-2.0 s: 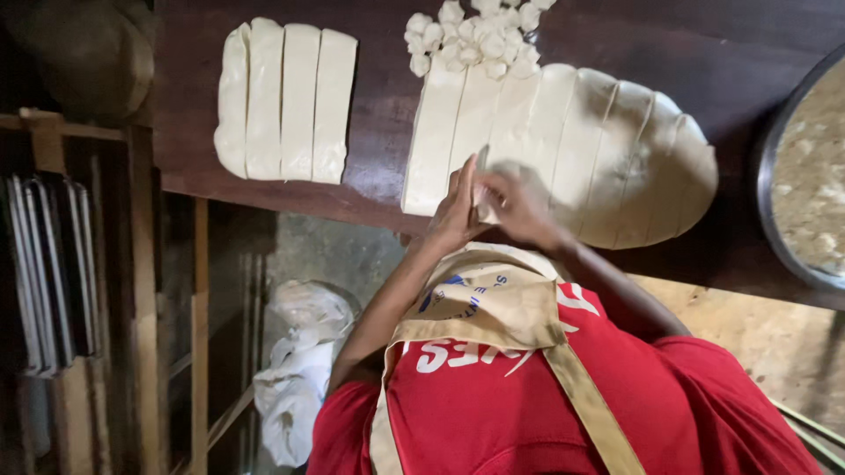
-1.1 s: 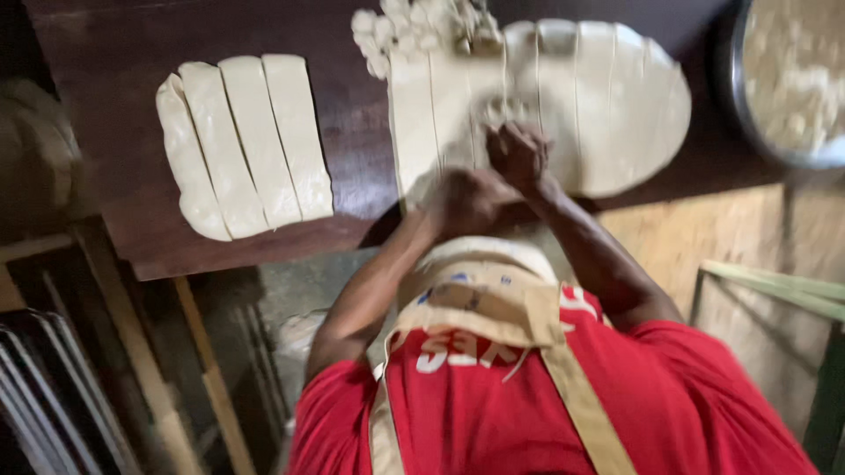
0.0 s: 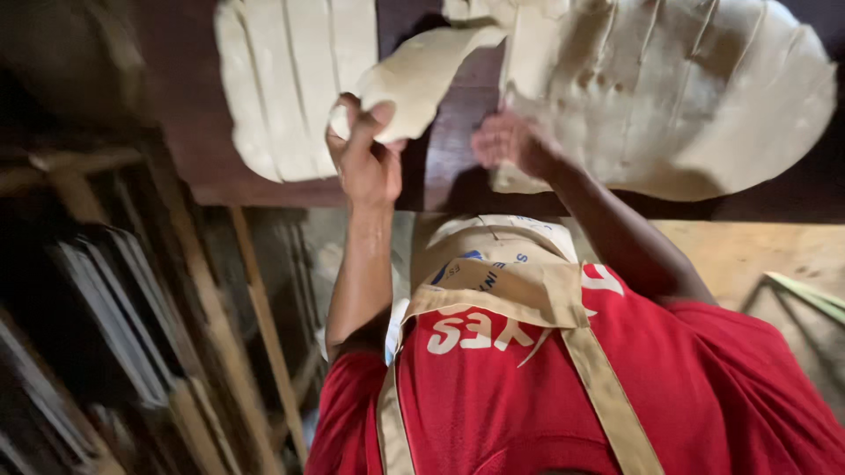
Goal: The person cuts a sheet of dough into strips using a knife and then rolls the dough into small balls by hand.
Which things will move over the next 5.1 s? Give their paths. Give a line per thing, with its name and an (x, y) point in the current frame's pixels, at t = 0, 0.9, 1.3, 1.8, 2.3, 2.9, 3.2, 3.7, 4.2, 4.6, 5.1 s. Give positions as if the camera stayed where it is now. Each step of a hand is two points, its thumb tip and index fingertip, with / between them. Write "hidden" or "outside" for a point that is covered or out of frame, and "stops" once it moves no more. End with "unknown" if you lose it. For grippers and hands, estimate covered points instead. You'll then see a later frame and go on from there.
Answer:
long dough strip: (420, 74) (475, 158) (459, 159) (481, 159) (475, 158) (464, 157) (462, 158) (467, 152) (458, 149) (462, 152) (455, 152)
left hand: (391, 113)/(365, 136) (499, 172)/(507, 158) (566, 156)/(576, 119) (588, 166)/(596, 139) (580, 202)/(562, 194) (627, 206)/(616, 195) (591, 175)/(569, 130) (587, 172)/(582, 157) (575, 194)/(570, 189) (561, 172)/(541, 108) (564, 166)/(556, 151)
right hand: (512, 102)/(489, 135) (542, 170)/(520, 173) (646, 149)/(654, 147) (609, 157)/(601, 152) (575, 170)/(578, 176) (566, 84)/(588, 63) (557, 87)/(574, 33) (580, 136)/(579, 139) (566, 109)/(570, 122) (568, 111)/(558, 90) (555, 122)/(561, 134)

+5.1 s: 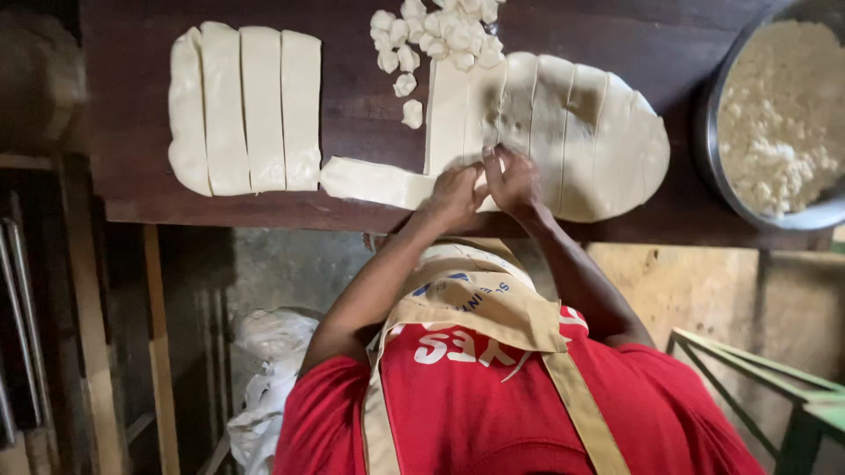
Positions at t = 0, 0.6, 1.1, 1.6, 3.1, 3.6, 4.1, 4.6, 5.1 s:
long dough strip: (399, 186) (416, 207) (397, 183) (406, 175) (397, 183) (377, 181) (352, 173) (371, 196) (381, 187)
left hand: (494, 185)/(487, 174) (507, 197)/(502, 173) (481, 183)/(472, 174) (487, 188)/(476, 187) (464, 204)/(458, 205) (443, 203)/(439, 181) (430, 183)/(428, 164) (452, 192)/(441, 191) (441, 195)/(435, 180)
right hand: (485, 147)/(490, 161) (477, 131)/(474, 97) (485, 138)/(482, 145) (480, 129)/(485, 141) (451, 118)/(460, 100) (446, 172)/(444, 162) (422, 151)/(428, 163) (437, 144)/(454, 108) (455, 169)/(451, 158)

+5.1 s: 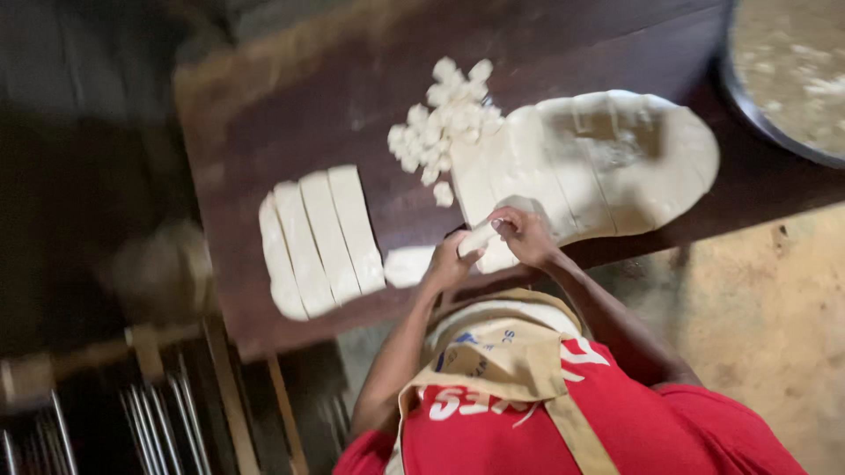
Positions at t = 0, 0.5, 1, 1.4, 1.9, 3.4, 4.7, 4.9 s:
long dough strip: (433, 260) (395, 254) (416, 255) (423, 255) (396, 238) (433, 214) (436, 235) (436, 239)
left hand: (487, 248)/(479, 237) (455, 243)/(453, 229) (483, 232)/(483, 226) (483, 248)/(470, 230) (449, 213)/(444, 220) (437, 228)/(434, 230) (454, 250)/(447, 240) (449, 245)/(442, 243)
right hand: (492, 222)/(485, 214) (455, 218)/(457, 224) (453, 180)/(471, 156) (468, 219)/(463, 218) (441, 203)/(449, 213) (431, 206)/(441, 207) (437, 225)/(441, 221) (439, 219)/(449, 225)

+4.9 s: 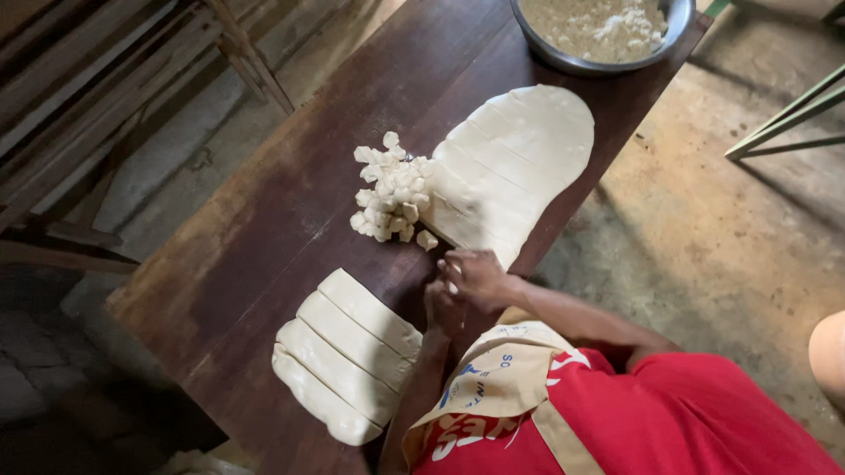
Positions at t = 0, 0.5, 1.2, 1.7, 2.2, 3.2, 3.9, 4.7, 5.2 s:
long dough strip: (450, 288) (452, 271) (441, 277) (454, 291) (460, 293) (488, 251) (503, 189) (496, 205) (491, 214)
left hand: (464, 285)/(456, 289) (461, 252)/(456, 263) (451, 279)/(446, 282) (430, 253)/(432, 254) (466, 275)/(440, 266) (515, 251)/(501, 251) (522, 191)/(514, 189) (523, 258)/(478, 234) (520, 209)/(499, 211)
right hand: (443, 270)/(453, 270) (418, 231)/(421, 226) (433, 263)/(433, 260) (414, 252)/(419, 253) (419, 250)/(402, 233) (483, 237)/(480, 238) (488, 187)/(495, 190) (506, 274)/(486, 256) (487, 201)/(493, 203)

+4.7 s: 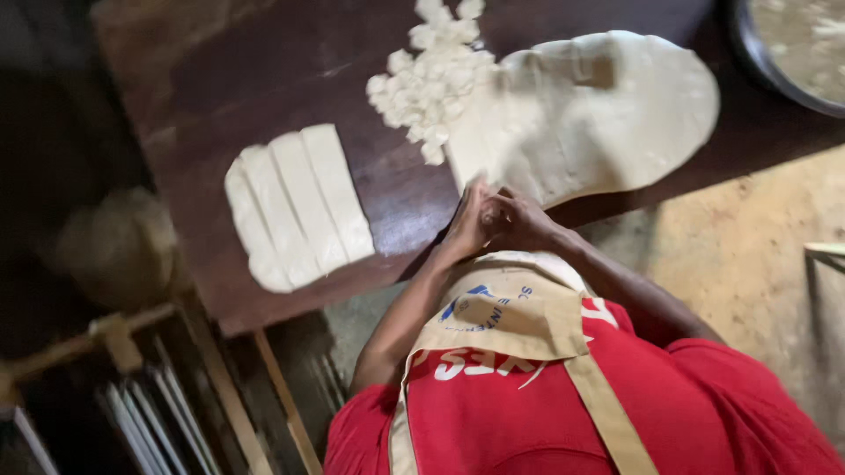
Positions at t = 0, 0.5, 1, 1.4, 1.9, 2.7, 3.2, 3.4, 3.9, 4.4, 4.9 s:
long dough strip: (524, 164) (512, 171) (568, 173) (507, 175) (482, 190) (636, 211) (498, 203) (487, 184) (499, 166) (488, 197) (478, 223)
left hand: (510, 232)/(486, 181) (542, 185)/(524, 172) (582, 179)/(575, 179) (520, 198)/(483, 149) (505, 204)/(494, 195) (644, 220)/(647, 205) (520, 222)/(483, 169) (498, 192)/(497, 178) (497, 202)/(500, 163) (549, 254)/(553, 222) (495, 228)/(469, 202)
right hand: (485, 236)/(478, 207) (517, 155)/(522, 160) (537, 126)/(541, 133) (523, 112)/(514, 102) (490, 169)/(496, 169) (510, 103)/(525, 80) (491, 206)/(484, 188) (481, 173)/(480, 164) (498, 155)/(504, 180) (525, 86)/(537, 87) (502, 161)/(515, 163)

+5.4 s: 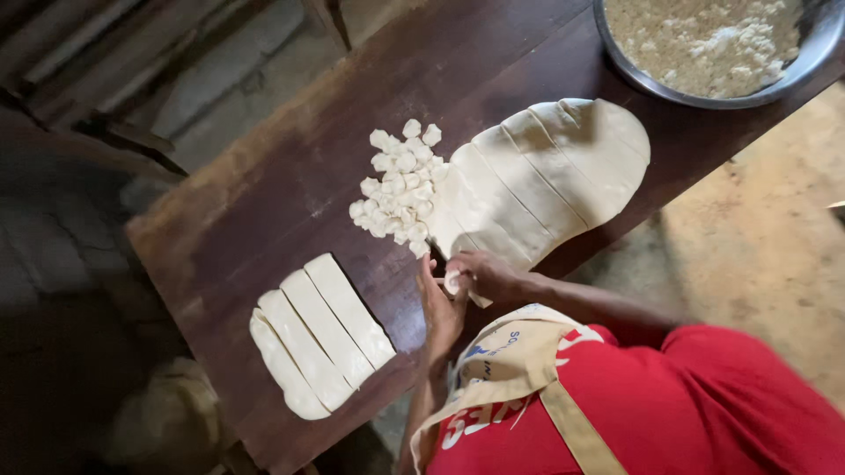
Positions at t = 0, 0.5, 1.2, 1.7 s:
long dough strip: (454, 281) (473, 294) hidden hidden
left hand: (466, 291)/(433, 257) (466, 298)/(471, 277) (585, 224)/(583, 236) (507, 297)/(493, 293)
right hand: (449, 283)/(446, 273) (452, 265)/(453, 265) (475, 191)/(479, 150) (484, 180)/(467, 174)

